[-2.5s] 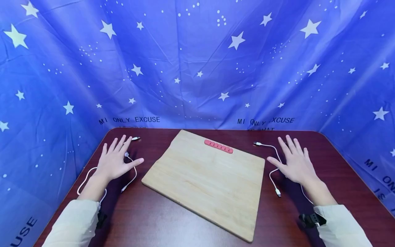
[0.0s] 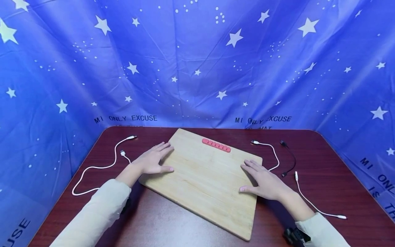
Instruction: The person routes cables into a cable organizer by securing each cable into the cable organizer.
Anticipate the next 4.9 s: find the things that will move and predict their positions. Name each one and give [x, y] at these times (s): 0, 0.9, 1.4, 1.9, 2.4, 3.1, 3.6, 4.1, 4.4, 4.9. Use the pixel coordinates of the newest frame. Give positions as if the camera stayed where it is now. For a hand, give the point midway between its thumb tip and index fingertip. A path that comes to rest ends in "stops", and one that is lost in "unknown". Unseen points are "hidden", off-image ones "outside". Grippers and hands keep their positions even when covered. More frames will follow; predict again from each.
wooden board with red cable organizer: [206, 177] [205, 177] [203, 174] [203, 174] [204, 174] [204, 172] [204, 170] stops
left hand: [175, 158] [180, 159] [178, 160] [176, 161] [177, 163] [176, 164] [175, 166] stops
right hand: [243, 178] [240, 189] [239, 185] [241, 183] [242, 182] [241, 177] [242, 174] stops

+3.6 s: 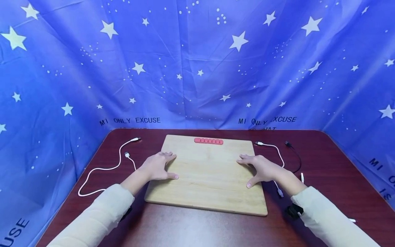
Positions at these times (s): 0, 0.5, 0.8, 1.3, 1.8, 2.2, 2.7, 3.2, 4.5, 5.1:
left hand: [179, 167] [179, 168] [178, 168] [178, 168] [178, 167] [178, 167] [178, 168] [178, 168] [171, 165] [154, 156]
right hand: [245, 175] [245, 173] [245, 173] [244, 173] [243, 172] [244, 171] [244, 171] [244, 171] [242, 172] [232, 172]

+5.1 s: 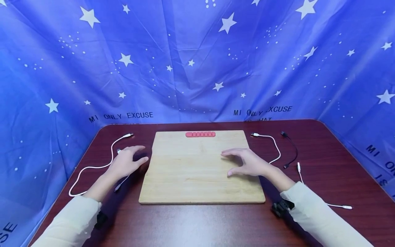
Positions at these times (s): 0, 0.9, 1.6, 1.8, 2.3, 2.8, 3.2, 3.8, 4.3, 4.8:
short white USB cable: [125, 179] [125, 179] [130, 172] [131, 170] [129, 173] [133, 171] [134, 168] [139, 166] [148, 163] [155, 157]
left hand: [146, 152] [124, 156] unknown
right hand: [228, 166] [214, 166] [195, 170] [191, 170] [180, 171] [168, 170] [163, 169] [157, 172] [154, 167] [160, 167]

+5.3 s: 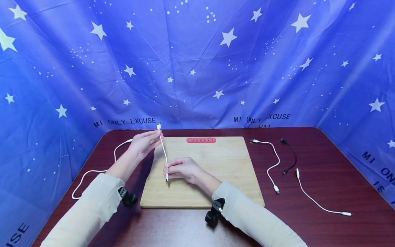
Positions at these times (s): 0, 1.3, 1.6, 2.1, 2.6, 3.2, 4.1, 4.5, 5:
short white USB cable: [165, 153] [175, 151] [178, 148] [184, 148] [187, 146] [189, 145] [191, 147] [193, 147] [195, 146]
left hand: [162, 133] [172, 129] [176, 127] [182, 127] [185, 126] [189, 125] [191, 128] [193, 129] [195, 128]
right hand: [167, 170] [179, 167] [183, 165] [188, 163] [192, 161] [193, 159] [195, 160] [197, 160] [199, 158]

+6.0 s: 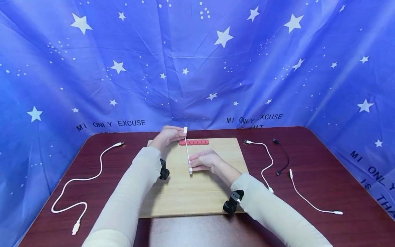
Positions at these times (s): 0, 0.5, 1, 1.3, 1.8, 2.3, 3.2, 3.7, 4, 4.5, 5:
short white USB cable: [188, 151] [189, 154] [189, 153] [189, 154] [186, 155] [186, 156] [187, 160] [188, 156] stops
left hand: [187, 132] [189, 135] [188, 136] [188, 136] [188, 136] [186, 136] [171, 135] [161, 135] [152, 136] [136, 139] [123, 142]
right hand: [191, 163] [193, 167] [192, 167] [192, 169] [189, 169] [188, 167] [191, 163] [189, 164] [188, 163] [187, 163] [183, 164]

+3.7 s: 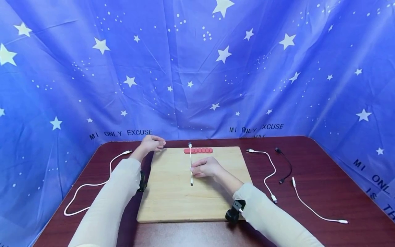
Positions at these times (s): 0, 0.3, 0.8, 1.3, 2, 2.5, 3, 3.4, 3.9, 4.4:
long white USB cable: [89, 185] [89, 185] [89, 185] [89, 185] [112, 177] [112, 175] [117, 178] [120, 180] [123, 186] [126, 184]
left hand: [167, 142] [159, 144] [144, 146] [132, 149] [124, 152] [121, 156] unknown
right hand: [193, 170] [192, 169] [191, 168] [187, 169] [184, 171] [182, 172] [178, 175] [175, 175] [174, 170] [172, 171]

